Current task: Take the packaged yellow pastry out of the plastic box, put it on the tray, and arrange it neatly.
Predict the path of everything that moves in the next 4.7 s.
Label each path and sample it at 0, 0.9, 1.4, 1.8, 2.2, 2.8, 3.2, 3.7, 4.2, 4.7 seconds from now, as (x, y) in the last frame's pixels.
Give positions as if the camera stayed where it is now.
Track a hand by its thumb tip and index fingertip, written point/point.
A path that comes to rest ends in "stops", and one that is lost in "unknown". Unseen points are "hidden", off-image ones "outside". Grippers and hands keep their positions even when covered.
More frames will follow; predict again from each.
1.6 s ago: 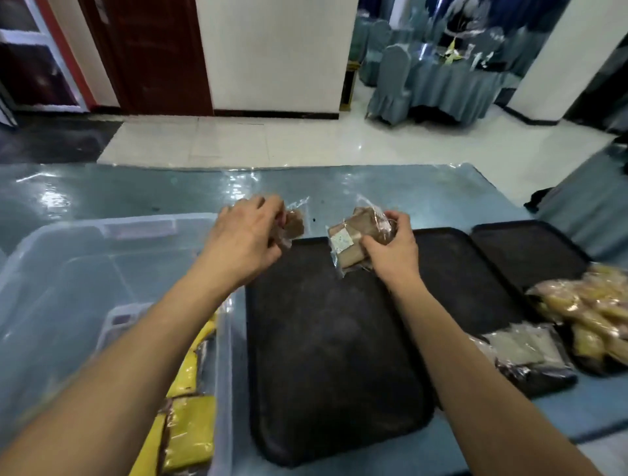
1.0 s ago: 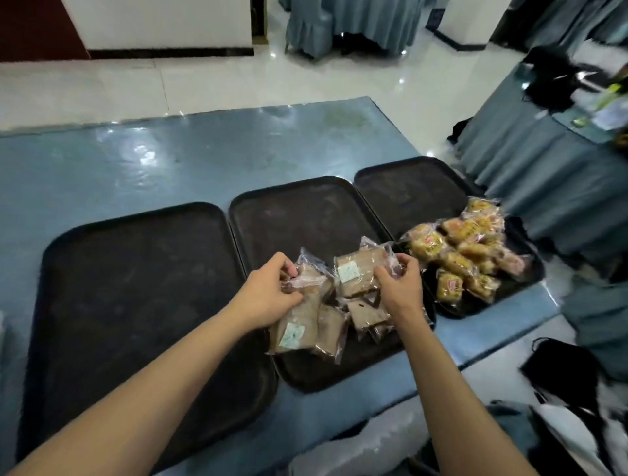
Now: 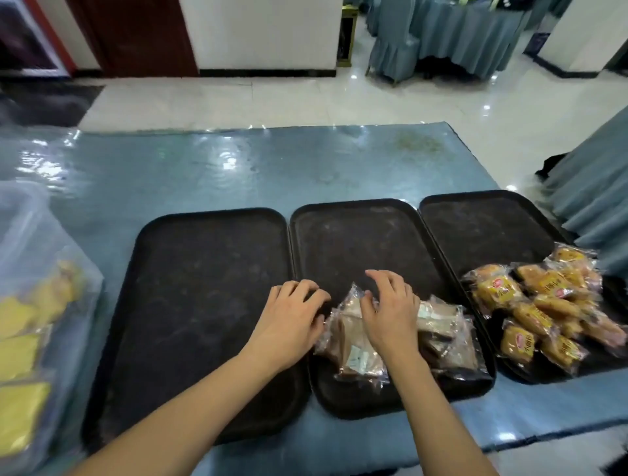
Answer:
wrapped yellow pastry: hidden hidden hidden hidden hidden outside outside (172, 193) (251, 292) hidden
wrapped yellow pastry: hidden hidden hidden hidden hidden outside outside outside (142, 326) (142, 333)
wrapped yellow pastry: hidden hidden hidden hidden hidden outside outside (4, 225) (159, 349) (103, 358)
wrapped yellow pastry: hidden outside outside outside outside outside outside (37, 238) (180, 338) (171, 336)
wrapped yellow pastry: hidden hidden hidden hidden hidden outside outside (172, 231) (242, 314) (228, 315)
left hand: (322, 315)/(327, 296) outside outside outside outside outside outside (19, 225)/outside (161, 338)/(137, 332) (147, 332)/(137, 302)
right hand: (366, 296)/(367, 275) outside outside outside/(4, 373) outside outside outside (165, 205)/(197, 183) (247, 306)/(264, 293) (213, 283)/(218, 262)

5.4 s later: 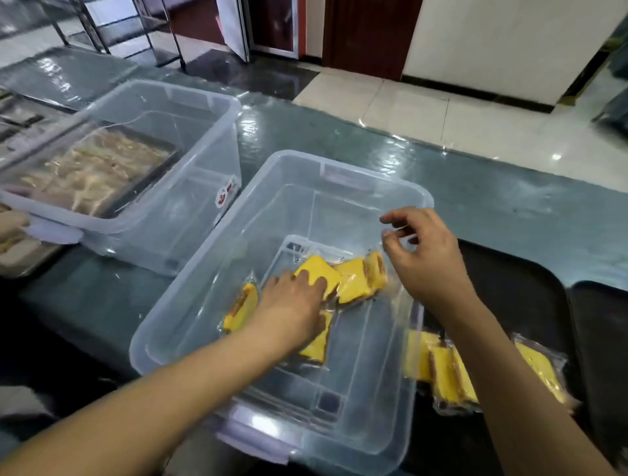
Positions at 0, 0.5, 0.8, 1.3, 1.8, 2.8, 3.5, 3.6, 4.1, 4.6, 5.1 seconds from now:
wrapped yellow pastry: hidden hidden hidden (302, 337) (296, 348) (273, 296) (565, 332) (566, 360) (479, 392) (495, 357) (475, 353)
wrapped yellow pastry: (317, 275) (317, 275) (312, 275) (343, 284) (341, 296) (334, 270) (609, 300) (614, 321) (555, 378) stops
wrapped yellow pastry: hidden hidden hidden hidden hidden hidden (545, 279) (553, 315) (492, 355) (454, 381) (454, 381)
wrapped yellow pastry: hidden hidden hidden hidden hidden hidden (583, 327) (569, 350) (519, 412) (557, 431) (557, 431)
wrapped yellow pastry: hidden hidden hidden hidden hidden hidden (590, 258) (572, 293) (520, 366) (545, 362) (545, 362)
left hand: (322, 311)/(317, 287) (288, 316)/(299, 289) (281, 314)/(283, 278) (309, 328)/(308, 314) (298, 338)/(300, 322) (277, 286)/(266, 271) (572, 316)/(535, 291) (568, 346)/(539, 327) (469, 380)/(458, 370) (491, 360)/(484, 350) (447, 371)/(441, 348)
right hand: (385, 232)/(382, 221) (332, 260)/(341, 249) (313, 276)/(323, 253) (343, 282)/(353, 261) (335, 289)/(349, 267) (337, 258)/(341, 244) outside (621, 330)/outside (565, 384)/(579, 367) (504, 371)/(491, 359) (489, 357)/(489, 341)

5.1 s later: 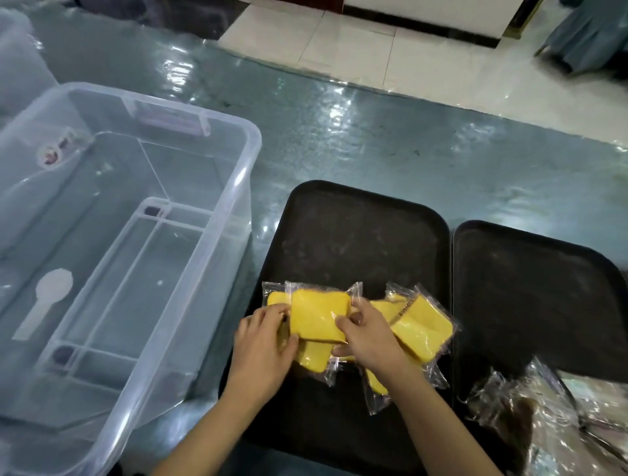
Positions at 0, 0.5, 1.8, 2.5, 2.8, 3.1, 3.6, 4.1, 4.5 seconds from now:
wrapped yellow pastry: (319, 314) (323, 267) (326, 203) stops
wrapped yellow pastry: (423, 329) (423, 329) (423, 329) (423, 329) (402, 330) (401, 351) (401, 340) (407, 243) (411, 229)
left hand: (295, 335)/(291, 311) (309, 284)/(309, 259) (324, 236)/(317, 212) (411, 345)/(421, 321) (397, 399)/(409, 369) (390, 353)/(401, 328) (388, 355)/(394, 320) (403, 266)/(398, 243) (399, 260)/(401, 236)
right hand: (336, 315)/(343, 297) (343, 271)/(358, 235) (334, 237)/(331, 209) (463, 300)/(460, 290) (430, 333)/(413, 324) (440, 332)/(440, 312) (424, 345)/(435, 318) (432, 252)/(436, 238) (410, 256)/(417, 236)

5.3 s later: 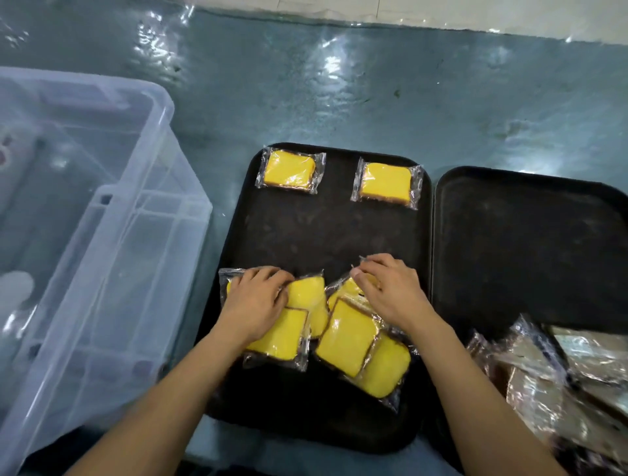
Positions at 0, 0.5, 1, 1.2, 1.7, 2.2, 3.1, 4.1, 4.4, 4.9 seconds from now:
wrapped yellow pastry: (281, 334) (281, 334) (266, 335) (254, 340) (256, 330) (272, 238) (273, 213) stops
wrapped yellow pastry: (361, 283) (361, 283) (361, 283) (361, 283) (361, 283) (361, 283) hidden (363, 294) (358, 293) (373, 249)
left hand: (287, 285)/(294, 275) (244, 327)/(248, 304) (233, 332)/(222, 302) (216, 318)/(214, 296) (241, 374)/(238, 341) (264, 267)/(261, 241) (299, 299)/(303, 268) (335, 313)/(348, 296) (353, 329)/(357, 307) (363, 295)/(360, 265)
right hand: (356, 270)/(354, 268) (360, 308)/(363, 286) (275, 357)/(278, 334) (256, 367)/(261, 340) (275, 327)/(273, 295) (281, 267)/(287, 238) (351, 259)/(349, 237) (364, 332)/(359, 321) (368, 335)/(369, 313) (369, 280)/(379, 254)

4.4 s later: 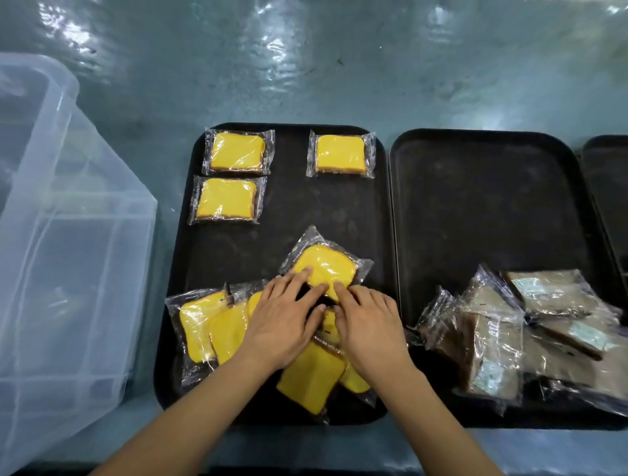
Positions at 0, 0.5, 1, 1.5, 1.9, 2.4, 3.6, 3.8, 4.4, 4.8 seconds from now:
wrapped yellow pastry: (325, 269) (335, 222) (345, 201) (342, 206) stops
wrapped yellow pastry: (199, 322) (199, 322) (199, 322) (205, 314) (198, 338) (207, 306) (192, 292) stops
wrapped yellow pastry: (355, 378) (355, 378) (355, 378) (355, 378) (355, 378) (355, 378) (366, 362) (368, 359) (343, 301) (349, 258)
wrapped yellow pastry: (256, 302) (256, 302) (256, 302) (260, 333) (270, 359) (280, 346) stops
left hand: (323, 304)/(326, 283) (329, 270)/(323, 240) (331, 247)/(331, 219) (220, 344)/(211, 308) (193, 381)/(197, 359) (176, 330)/(193, 301) (280, 375)/(290, 337) (315, 390)/(325, 347) (312, 399)/(321, 357) (313, 397)/(322, 356)
right hand: (339, 308)/(339, 287) (334, 254)/(341, 227) (353, 233)/(353, 207) (266, 334)/(258, 298) (258, 376)/(269, 341) (222, 378)/(225, 343) (349, 334)/(344, 306) (384, 370)/(394, 360) (337, 319)/(336, 289) (341, 279)/(341, 248)

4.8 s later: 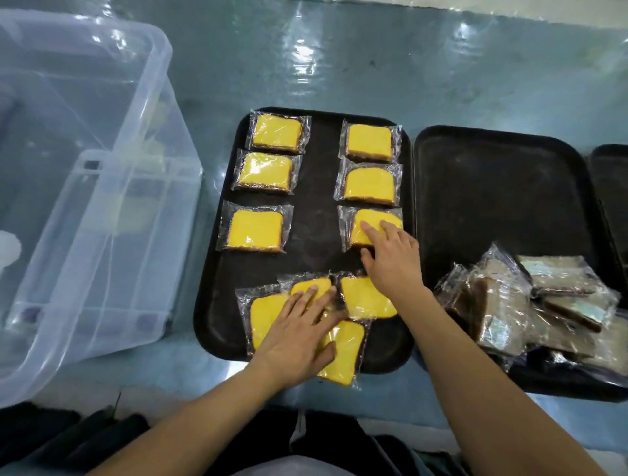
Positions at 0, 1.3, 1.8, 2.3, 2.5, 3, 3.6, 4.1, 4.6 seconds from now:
wrapped yellow pastry: (267, 317) (248, 278) (246, 262) stops
wrapped yellow pastry: (311, 291) (313, 300) (314, 309) (312, 317) (294, 318) (288, 320) (237, 317) stops
wrapped yellow pastry: (341, 351) (334, 352) (331, 359) (354, 366) (354, 360) (362, 359) (320, 362) (326, 381) (319, 385)
left hand: (336, 342)/(345, 309) (225, 298)/(259, 267) (287, 315)/(301, 294) (287, 334)/(314, 325) (257, 337)/(269, 339) (261, 352)/(288, 332) (278, 349)/(287, 328) (308, 420)/(331, 366) (303, 416)/(306, 378)
right hand: (365, 247)/(367, 220) (304, 334)/(307, 299) (327, 338)/(337, 308) (357, 339)/(346, 325) (357, 328)/(348, 316) (352, 339)/(355, 326) (330, 316)/(332, 301) (346, 317)/(375, 292) (359, 336)/(365, 300)

